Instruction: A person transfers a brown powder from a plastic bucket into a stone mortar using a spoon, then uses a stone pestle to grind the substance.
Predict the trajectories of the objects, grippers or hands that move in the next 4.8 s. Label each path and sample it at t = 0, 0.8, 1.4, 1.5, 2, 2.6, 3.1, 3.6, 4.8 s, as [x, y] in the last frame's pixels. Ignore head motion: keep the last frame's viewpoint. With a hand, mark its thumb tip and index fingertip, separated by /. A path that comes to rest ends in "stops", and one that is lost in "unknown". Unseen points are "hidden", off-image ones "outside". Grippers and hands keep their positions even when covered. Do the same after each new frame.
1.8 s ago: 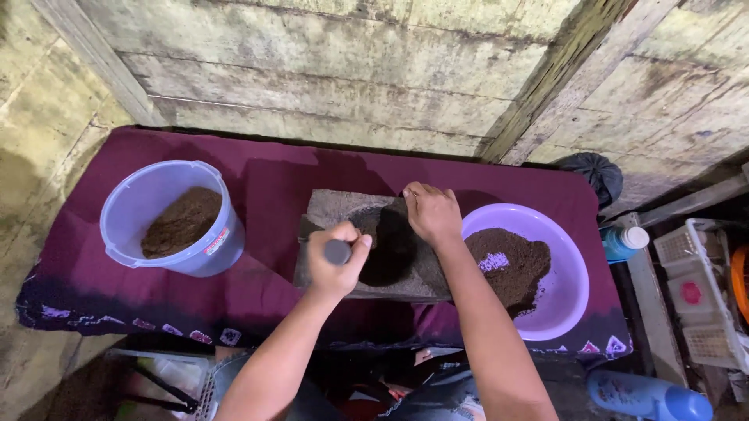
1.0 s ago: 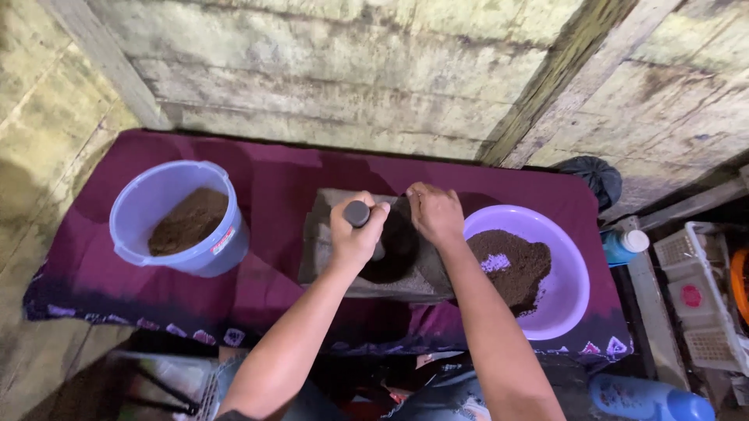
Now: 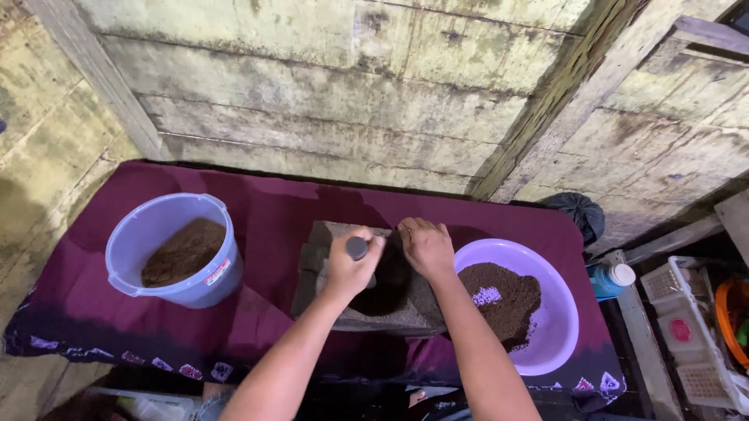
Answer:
dark stone pestle: [357, 249] [355, 252] [349, 255] [340, 257] [364, 248] [350, 264] [360, 253] [356, 247] [338, 259]
left hand: [379, 238]/[370, 255] [378, 240]/[369, 259] [378, 241]/[366, 269] [377, 239]/[359, 270] [390, 234]/[379, 257] [382, 246]/[360, 271] [382, 245]/[370, 263] [379, 242]/[367, 260] [371, 239]/[353, 265]

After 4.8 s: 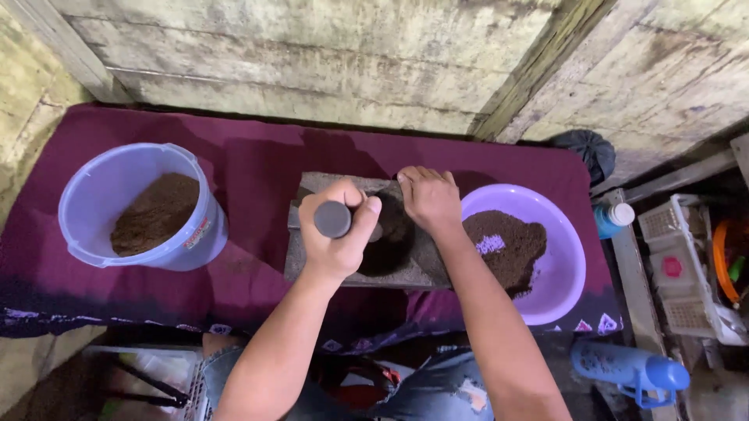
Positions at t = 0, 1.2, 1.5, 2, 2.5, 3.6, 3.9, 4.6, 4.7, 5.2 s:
dark stone pestle: [334, 220] [331, 198] [333, 197] [327, 196] [328, 180] [326, 187] stops
metal spoon: hidden [386, 233] [392, 223] [397, 218] [391, 209] [385, 219] [384, 243] [390, 229] [402, 242] [375, 222]
left hand: [372, 195]/[351, 226] [337, 160]/[331, 163] [338, 159]/[335, 164] [327, 150]/[324, 149] [327, 117]/[323, 113] [332, 134]/[329, 117] stops
right hand: [402, 177]/[403, 181] [399, 233]/[396, 235] [391, 216]/[382, 214] [409, 223]/[404, 223] [406, 220]/[394, 213] [390, 219]/[387, 223] [392, 240]/[388, 246] [406, 229]/[394, 234] [413, 233]/[404, 242] [379, 227]/[375, 230]

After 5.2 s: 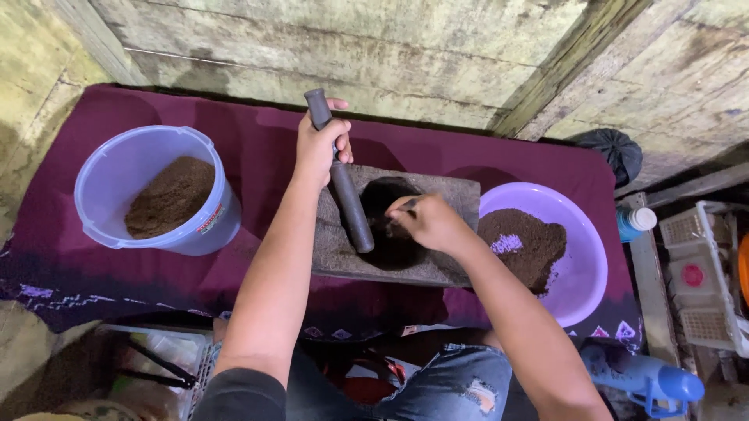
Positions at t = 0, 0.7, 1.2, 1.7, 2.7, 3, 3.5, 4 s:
metal spoon: [391, 216] [398, 223] [383, 224] [388, 232] [400, 249] [386, 231] [389, 212] hidden
right hand: [395, 221]/[391, 224] [405, 222]/[406, 229] [386, 222]/[382, 227] [399, 219]/[395, 221] [409, 248]/[403, 257] [407, 233]/[398, 235] [399, 204]/[400, 214] [408, 197]/[410, 204]

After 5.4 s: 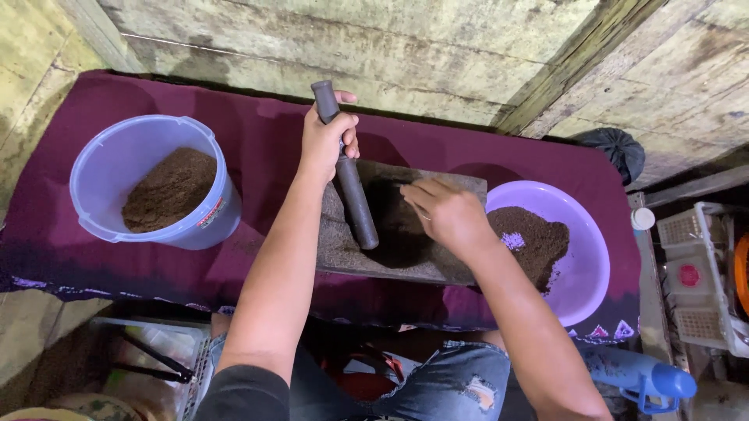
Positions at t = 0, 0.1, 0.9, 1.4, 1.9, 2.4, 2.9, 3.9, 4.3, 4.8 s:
dark stone pestle: [346, 171] [346, 170] [347, 171] [345, 170] [346, 169] [347, 169] [347, 170] [349, 174] [348, 173] [375, 171]
metal spoon: [399, 186] [400, 190] [412, 225] [422, 240] [399, 178] [404, 201] hidden hidden [444, 139] hidden
left hand: [357, 118]/[354, 100] [356, 118]/[354, 101] [356, 119]/[355, 101] [355, 118]/[354, 99] [357, 118]/[355, 100] [356, 117]/[354, 99] [357, 118]/[354, 100] [358, 119]/[355, 100] [357, 118]/[355, 100] [401, 141]/[407, 130]
right hand: [409, 198]/[405, 198] [406, 201]/[410, 204] [418, 223]/[409, 232] [419, 238]/[418, 250] [408, 176]/[404, 174] [411, 201]/[407, 202] [408, 200]/[409, 204] [401, 209]/[409, 217] [454, 150]/[442, 153] [427, 149]/[430, 158]

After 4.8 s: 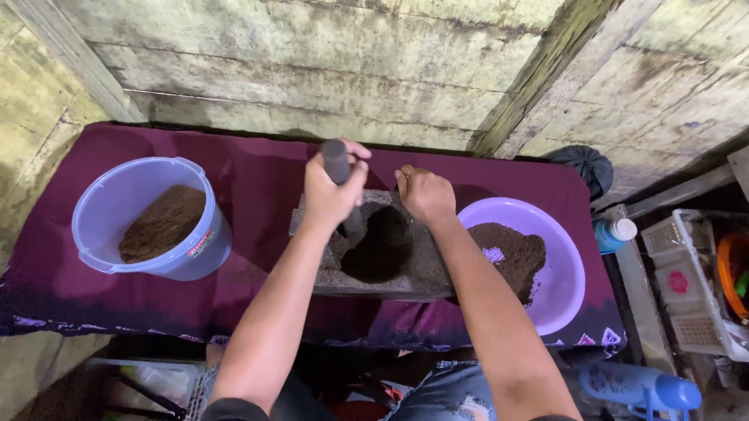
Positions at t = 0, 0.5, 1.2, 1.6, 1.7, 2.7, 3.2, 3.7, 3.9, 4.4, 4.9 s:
dark stone pestle: [344, 193] [374, 247] [323, 235] [353, 225] [348, 237] [364, 238] [357, 265] [334, 265] [332, 242] [327, 210] [357, 205]
left hand: [365, 166]/[368, 156] [411, 229]/[417, 227] [353, 209]/[362, 209] [380, 213]/[373, 217] [378, 221]/[370, 238] [401, 220]/[387, 237] [406, 245]/[376, 268] [379, 244]/[354, 268] [358, 227]/[349, 243] [354, 192]/[344, 213] [388, 185]/[375, 206]

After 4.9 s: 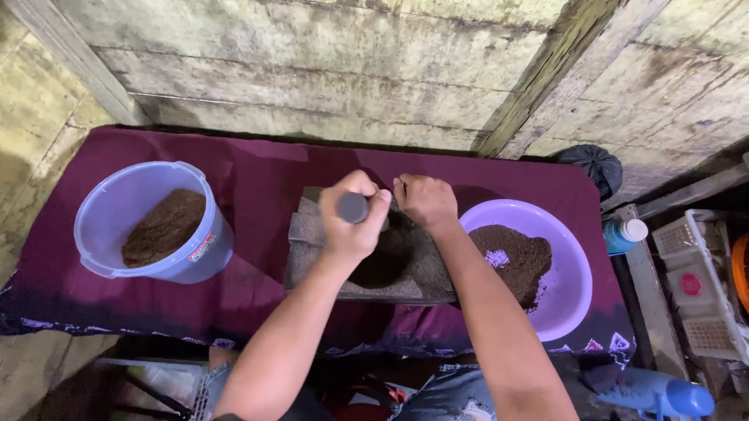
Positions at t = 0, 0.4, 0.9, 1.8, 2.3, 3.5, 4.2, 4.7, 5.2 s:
dark stone pestle: [353, 209] [358, 233] [356, 246] [324, 248] [337, 256] [340, 215] [350, 190] [360, 209] [337, 247]
left hand: [385, 188]/[372, 210] [397, 216]/[374, 238] [391, 230]/[374, 251] [356, 234]/[344, 257] [362, 241]/[355, 255] [356, 185]/[348, 207] [380, 176]/[367, 198] [393, 197]/[378, 218] [379, 234]/[356, 254]

